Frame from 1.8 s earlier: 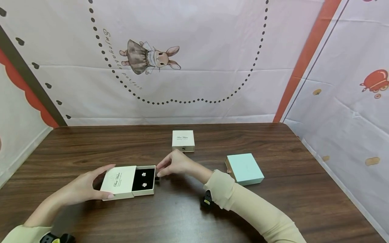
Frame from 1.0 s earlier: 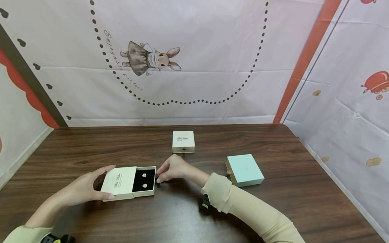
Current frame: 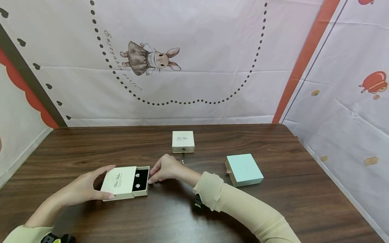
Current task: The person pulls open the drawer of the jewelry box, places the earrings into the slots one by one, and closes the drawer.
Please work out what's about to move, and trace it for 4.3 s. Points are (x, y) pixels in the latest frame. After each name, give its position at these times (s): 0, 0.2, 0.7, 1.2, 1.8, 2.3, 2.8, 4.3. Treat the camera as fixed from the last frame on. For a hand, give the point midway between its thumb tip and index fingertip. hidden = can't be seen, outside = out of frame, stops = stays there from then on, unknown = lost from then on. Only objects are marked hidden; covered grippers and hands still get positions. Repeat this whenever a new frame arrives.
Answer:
left hand: (112, 180) (112, 180) (112, 180) (112, 179) (114, 175) (136, 160) (160, 154) (180, 151)
right hand: (146, 181) (144, 181) (139, 181) (133, 183) (141, 174) (158, 155) (170, 142) (187, 133)

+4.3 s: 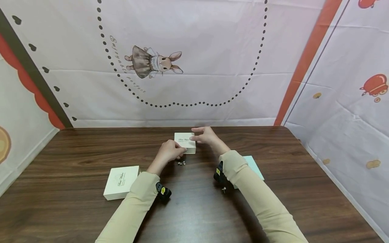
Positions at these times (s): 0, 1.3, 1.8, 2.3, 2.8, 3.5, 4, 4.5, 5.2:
left hand: (182, 152) (181, 155) (181, 156) (181, 158) (181, 158) (180, 163) (181, 166) (181, 168) (178, 175)

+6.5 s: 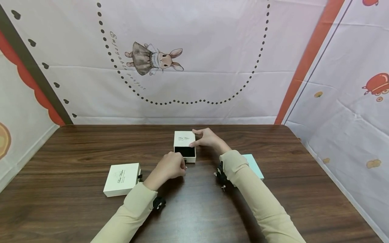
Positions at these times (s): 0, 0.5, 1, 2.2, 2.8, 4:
small silver stud earring: hidden hidden (182, 159) (181, 147) (180, 148) (182, 152)
left hand: (180, 173) (179, 170) (179, 161) (181, 149) stops

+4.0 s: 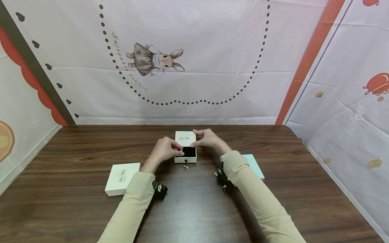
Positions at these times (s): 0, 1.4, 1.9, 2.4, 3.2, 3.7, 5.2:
left hand: (181, 152) (180, 154) (180, 155) (180, 154) (178, 150) (179, 157) (184, 168)

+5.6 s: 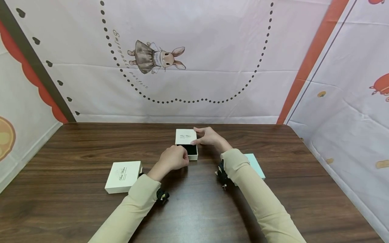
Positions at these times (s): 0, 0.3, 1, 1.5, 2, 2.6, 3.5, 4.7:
small silver stud earring: (187, 163) (188, 161) (188, 155) (190, 150) (185, 148) (187, 147) (192, 149) (191, 151)
left hand: (183, 164) (184, 160) (187, 154) (187, 152) (185, 150) (186, 148) (189, 150) (189, 152)

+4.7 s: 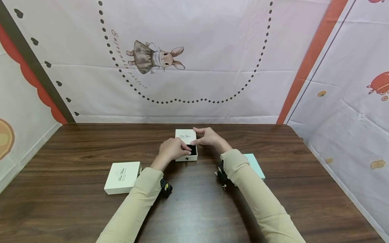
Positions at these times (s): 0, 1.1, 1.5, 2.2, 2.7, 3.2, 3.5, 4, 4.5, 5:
left hand: (188, 153) (174, 152) (173, 155) (173, 155) (173, 152) (173, 150) (173, 149) (175, 146) stops

